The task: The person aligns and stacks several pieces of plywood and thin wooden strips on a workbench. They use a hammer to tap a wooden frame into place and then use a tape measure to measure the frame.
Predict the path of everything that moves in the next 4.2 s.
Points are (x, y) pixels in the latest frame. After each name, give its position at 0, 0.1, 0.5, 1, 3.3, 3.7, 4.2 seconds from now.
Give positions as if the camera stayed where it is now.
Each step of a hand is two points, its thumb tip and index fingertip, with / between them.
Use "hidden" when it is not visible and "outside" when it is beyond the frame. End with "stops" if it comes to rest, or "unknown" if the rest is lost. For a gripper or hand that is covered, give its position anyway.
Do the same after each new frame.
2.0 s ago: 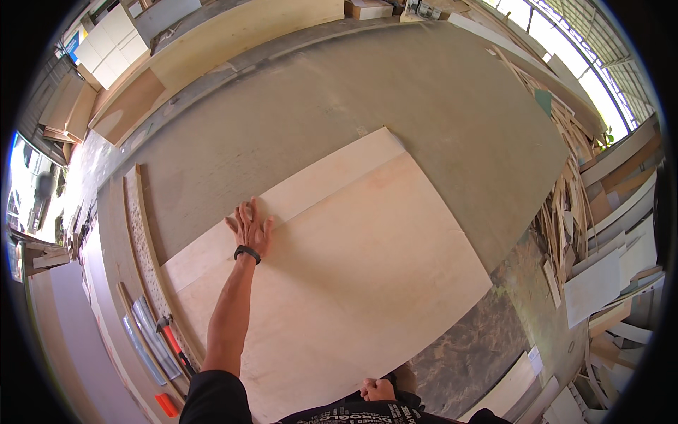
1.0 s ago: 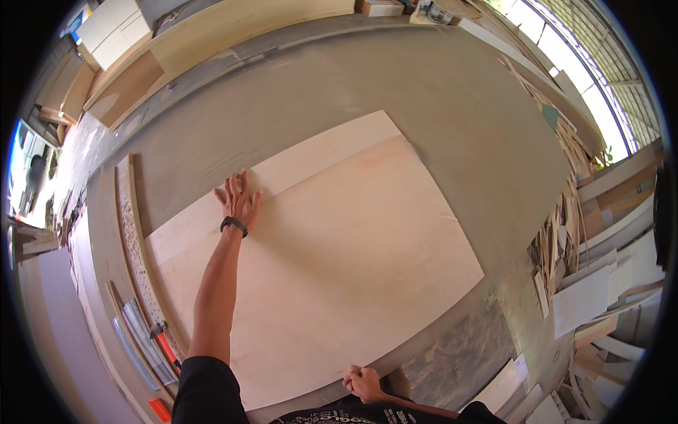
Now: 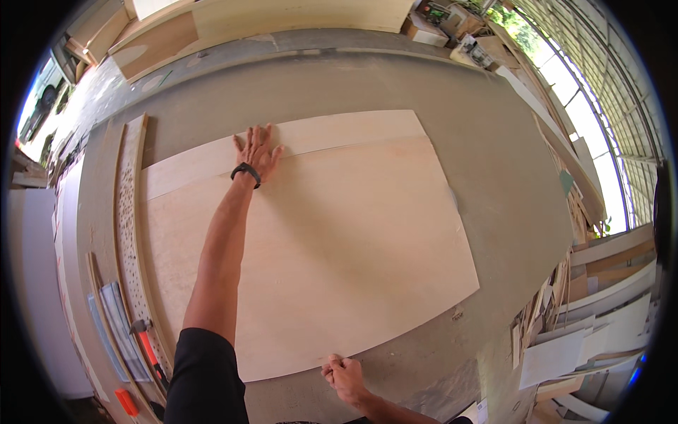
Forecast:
pale plywood panel: (309, 246) (311, 235) (316, 211) (304, 210) (328, 163) (298, 152) (298, 148)
long thin plywood strip: (278, 140) (279, 135) (280, 115) (268, 115) (239, 24) (67, 64) hidden
left hand: (280, 147)/(267, 124) (279, 143)/(266, 121) (272, 123)/(262, 104) (271, 120)/(260, 103) (244, 30)/(236, 27) (40, 111)/(44, 124) unknown
right hand: (331, 355)/(324, 368) (327, 349)/(320, 362) (318, 326)/(310, 340) (306, 340)/(302, 316) (277, 270)/(269, 245) (267, 232)/(261, 209) (334, 191)/(332, 194)

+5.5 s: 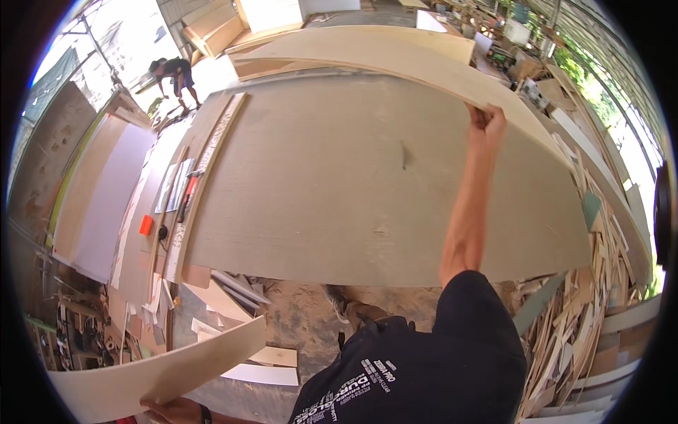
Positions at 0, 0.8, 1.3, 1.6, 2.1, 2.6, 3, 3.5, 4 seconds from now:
pale plywood panel: (429, 64) (548, 220) (552, 189) stops
long thin plywood strip: (164, 376) (353, 242) (497, 173) (539, 206) hidden hidden hidden hidden hidden
left hand: (145, 398)/(139, 394) (420, 281)/(397, 274) (536, 195)/(532, 198) (542, 236)/(530, 225) (414, 376)/(408, 375) outside outside outside (497, 422)/(501, 418)
right hand: (487, 104)/(486, 98) (544, 214)/(539, 211) (558, 243)/(550, 241) (560, 254)/(558, 255) (511, 214)/(516, 204) (361, 390)/(358, 385) outside/(338, 423) outside outside

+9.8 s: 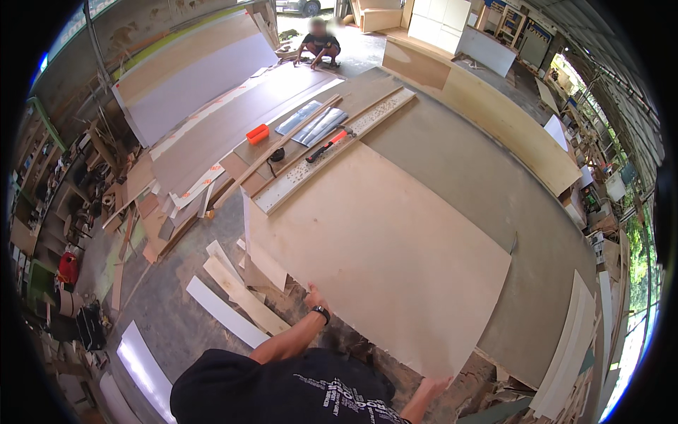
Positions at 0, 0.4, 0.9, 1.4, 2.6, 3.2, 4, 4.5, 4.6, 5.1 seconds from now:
wide plywood sheet with knots: (381, 252) (388, 257) (388, 248) (387, 255) (392, 242) (394, 237) (398, 233) (412, 223) (412, 221) (422, 229)
left hand: (310, 281)/(322, 284) (315, 272)/(296, 264) (349, 233)/(327, 200) unknown
right hand: (444, 367)/(444, 370) (424, 369)/(412, 367) (402, 356)/(391, 356) (396, 360)/(388, 361) (389, 367)/(389, 357) (391, 367)/(393, 355) (402, 344)/(403, 344) (414, 331)/(410, 331) (416, 330)/(411, 329) (421, 323)/(409, 324)

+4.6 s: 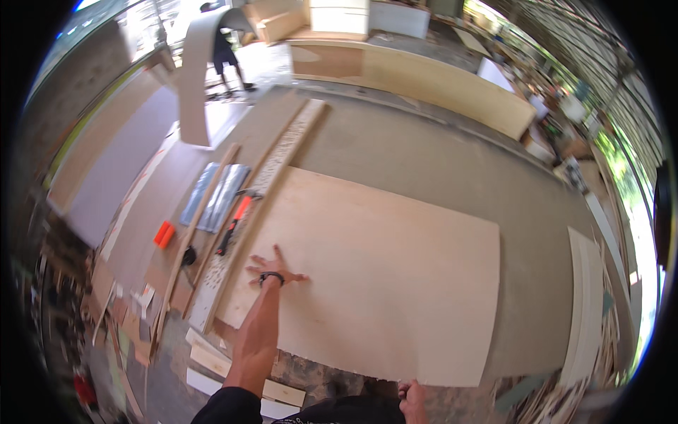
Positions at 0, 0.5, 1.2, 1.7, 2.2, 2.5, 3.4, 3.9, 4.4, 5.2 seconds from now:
wide plywood sheet with knots: (366, 276) (381, 280) (384, 285) (395, 299) (367, 349) (364, 340) (367, 329) (379, 332) (380, 326) (381, 317)
left hand: (310, 280)/(274, 246) (304, 279)/(272, 243) (306, 277)/(272, 243) (270, 292)/(242, 285) (233, 344)/(204, 340) (230, 346)/(204, 341) (285, 310)/(262, 295) (303, 247)/(279, 235) unknown
right hand: (410, 380)/(405, 382) (413, 378)/(401, 382) (415, 383)/(421, 372) (422, 406)/(430, 384) outside/(394, 422) outside/(385, 423) (383, 414)/(376, 409) outside unknown

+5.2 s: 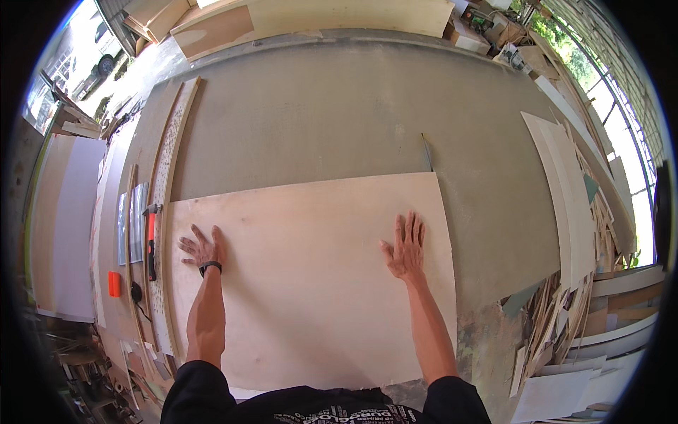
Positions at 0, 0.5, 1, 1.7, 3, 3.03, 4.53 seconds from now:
wide plywood sheet with knots: (312, 281) (291, 276) (306, 272) (308, 268) (304, 253) (304, 253) (306, 203)
left hand: (215, 228)/(190, 226) (212, 249)/(194, 234) (211, 252)/(187, 237) (208, 244)/(186, 229) (209, 230)/(188, 217) (209, 230)/(188, 217) (208, 181)/(189, 171)
right hand: (388, 242)/(407, 217) (376, 237)/(397, 210) (377, 232)/(398, 203) unknown

